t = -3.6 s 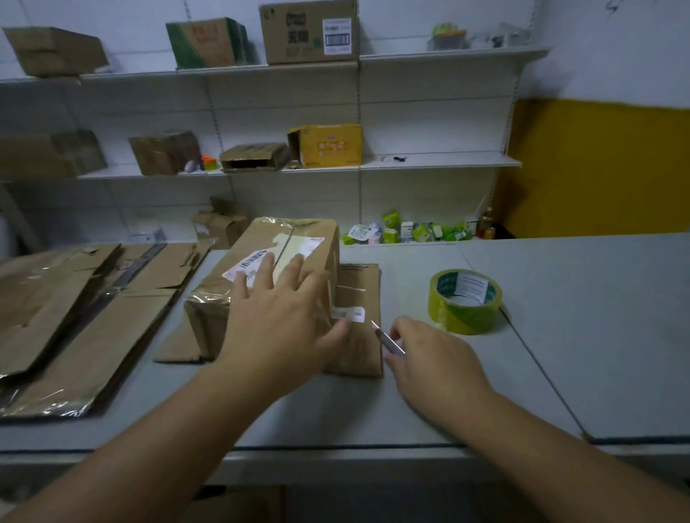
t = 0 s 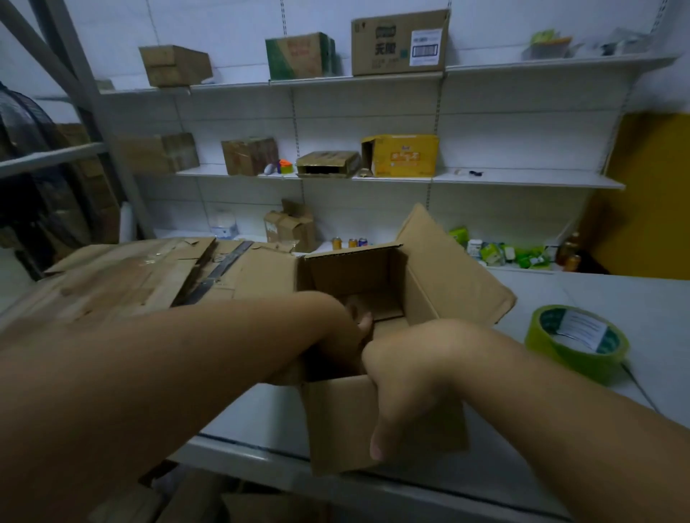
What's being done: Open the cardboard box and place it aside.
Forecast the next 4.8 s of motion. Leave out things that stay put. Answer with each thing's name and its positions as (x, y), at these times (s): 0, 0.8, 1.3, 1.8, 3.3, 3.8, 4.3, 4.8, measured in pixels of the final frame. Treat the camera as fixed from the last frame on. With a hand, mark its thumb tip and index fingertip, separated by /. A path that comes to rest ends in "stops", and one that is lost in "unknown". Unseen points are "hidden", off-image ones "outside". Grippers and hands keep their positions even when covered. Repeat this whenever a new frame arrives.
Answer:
cardboard box with red print and white labels: (377, 340) (358, 339) (426, 232) outside outside outside outside outside
left hand: (363, 365)/(370, 310) (328, 293)/(332, 258) unknown
right hand: (366, 441)/(374, 401) (377, 454)/(387, 416) (554, 339)/(559, 291) outside outside outside outside outside

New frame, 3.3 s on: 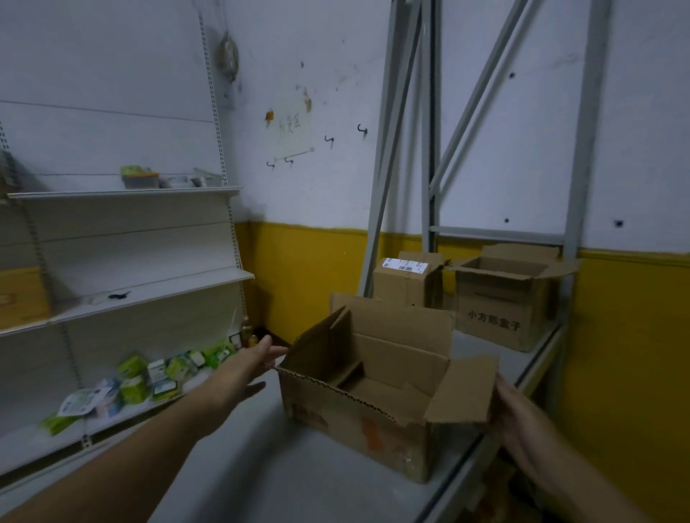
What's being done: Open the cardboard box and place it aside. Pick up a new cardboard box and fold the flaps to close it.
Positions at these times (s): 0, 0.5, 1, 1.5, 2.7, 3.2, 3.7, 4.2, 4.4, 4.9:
cardboard box with red print and white labels: (377, 388) (372, 377) (375, 316) (387, 306) hidden hidden hidden hidden hidden hidden
left hand: (271, 333)/(291, 350) (296, 306)/(273, 311) (362, 312)/(347, 300) (381, 318)/(366, 296) unknown
right hand: (485, 369)/(466, 362) (402, 392)/(443, 334) (377, 336)/(420, 296) (394, 324)/(432, 292) unknown

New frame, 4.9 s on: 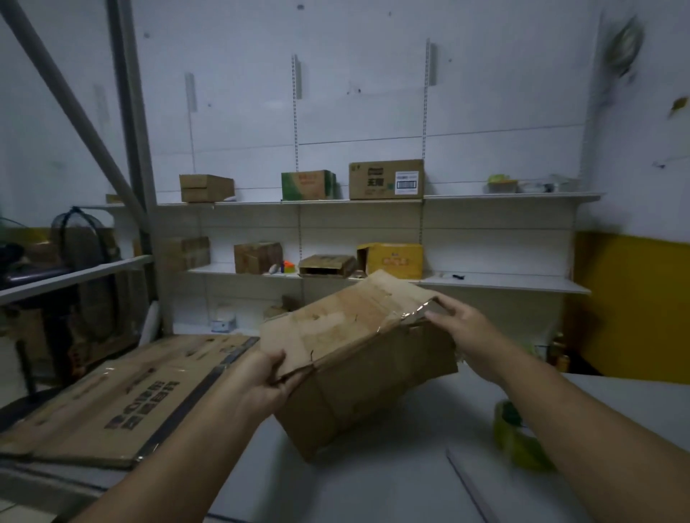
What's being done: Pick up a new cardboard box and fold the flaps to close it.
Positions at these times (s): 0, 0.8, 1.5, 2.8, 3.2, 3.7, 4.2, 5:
plain stained cardboard box: (358, 356) (351, 312) (332, 320) (327, 348) (331, 355) (363, 379) (358, 372) (382, 385)
left hand: (289, 351)/(293, 351) (290, 350)/(295, 325) (302, 345)/(308, 342) (305, 297)/(314, 309) (318, 297)/(321, 317) (335, 329)/(337, 299) (295, 432)/(314, 363) (347, 310)/(361, 325)
right hand: (419, 313)/(421, 293) (432, 341)/(416, 319) (441, 314)/(412, 319) (395, 272)/(387, 279) (408, 292)/(401, 298) (397, 319)/(378, 318) (368, 324)/(370, 329) (364, 342)/(379, 321)

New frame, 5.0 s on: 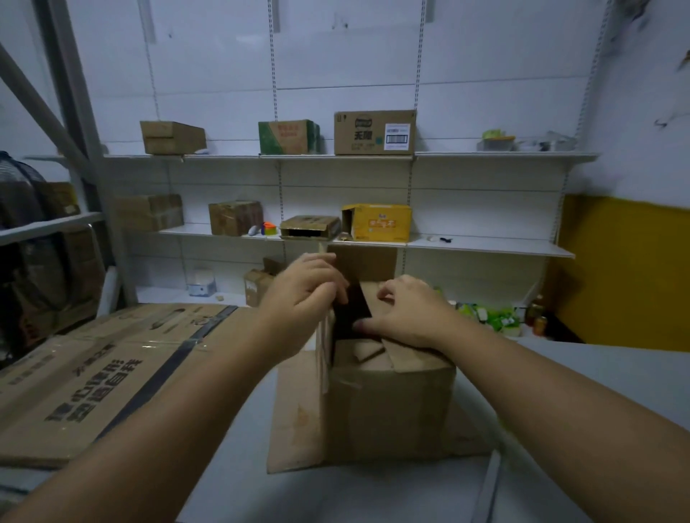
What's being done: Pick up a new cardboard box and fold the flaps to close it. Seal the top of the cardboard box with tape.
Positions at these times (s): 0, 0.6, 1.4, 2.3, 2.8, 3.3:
plain stained cardboard box: (383, 372) (382, 375) (379, 389) (470, 414) stops
yellow-green tape roll: (529, 415) (529, 415) (529, 415) (603, 453) outside outside
slim metal box cutter: (487, 487) (487, 487) (487, 487) (493, 457) (495, 477) (495, 477)
left hand: (339, 281)/(356, 299) (340, 295)/(340, 279) (414, 324)/(406, 296) outside/(531, 469) outside/(582, 397) (495, 469)/(487, 431)
right hand: (357, 316)/(373, 291) (439, 276)/(427, 283) (496, 348)/(494, 358) (603, 471)/(586, 449) outside outside

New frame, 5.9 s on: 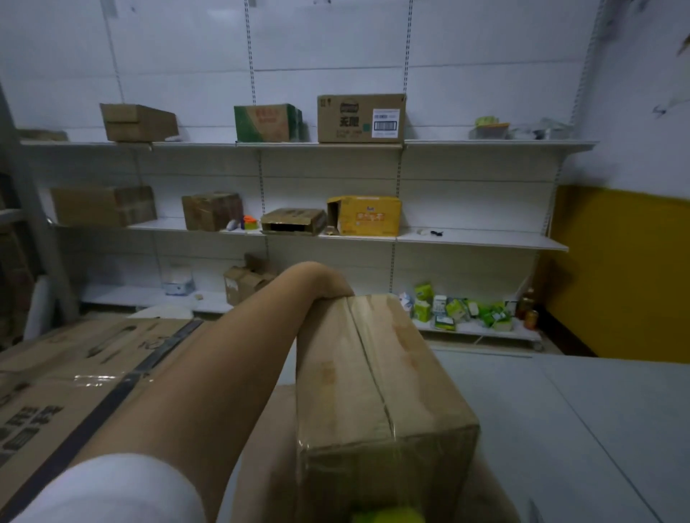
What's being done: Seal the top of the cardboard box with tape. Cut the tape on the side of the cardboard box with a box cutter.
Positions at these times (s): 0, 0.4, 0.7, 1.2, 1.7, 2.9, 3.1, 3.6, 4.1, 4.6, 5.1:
plain stained cardboard box: hidden hidden (393, 412) (409, 388) stops
slim metal box cutter: (535, 512) (535, 512) outside (570, 489) (389, 344) (427, 441) (421, 448) (426, 443) (451, 411) (379, 394) (583, 521)

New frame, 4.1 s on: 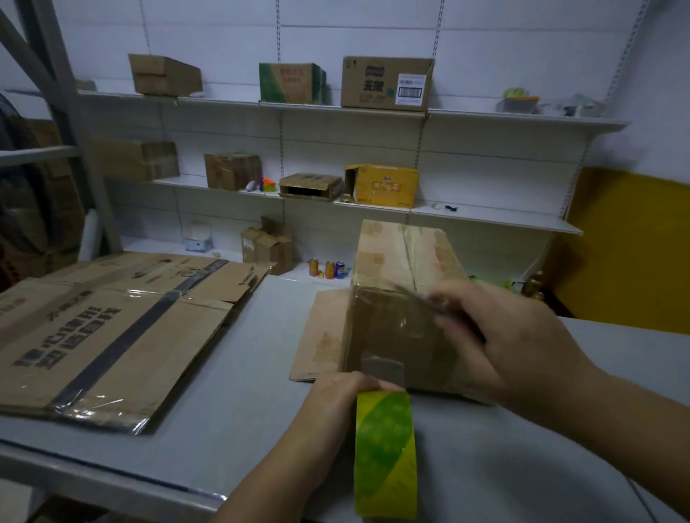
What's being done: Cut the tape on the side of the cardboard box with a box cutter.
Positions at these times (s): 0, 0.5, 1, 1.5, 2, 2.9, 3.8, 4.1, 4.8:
yellow-green tape roll: (385, 455) (382, 461) (379, 455) (414, 471) (427, 499) (553, 475) (668, 404) (607, 350) (518, 342)
slim metal box cutter: (429, 304) (377, 303) (530, 421) (590, 455) stops
left hand: (380, 380)/(406, 392) (392, 392)/(414, 395) (375, 375)/(415, 396) (395, 400)/(418, 380) (408, 426)/(403, 395) (322, 394)/(326, 386) (317, 283)/(322, 276) (343, 263)/(348, 273) (336, 281)/(333, 286)
right hand: (436, 318)/(422, 298) (375, 329)/(367, 268) (539, 429)/(544, 432) (400, 434)/(389, 432) (396, 422)/(384, 429) (583, 477)/(542, 411) (582, 356)/(555, 380) (538, 318)/(491, 300) (474, 317)/(443, 274)

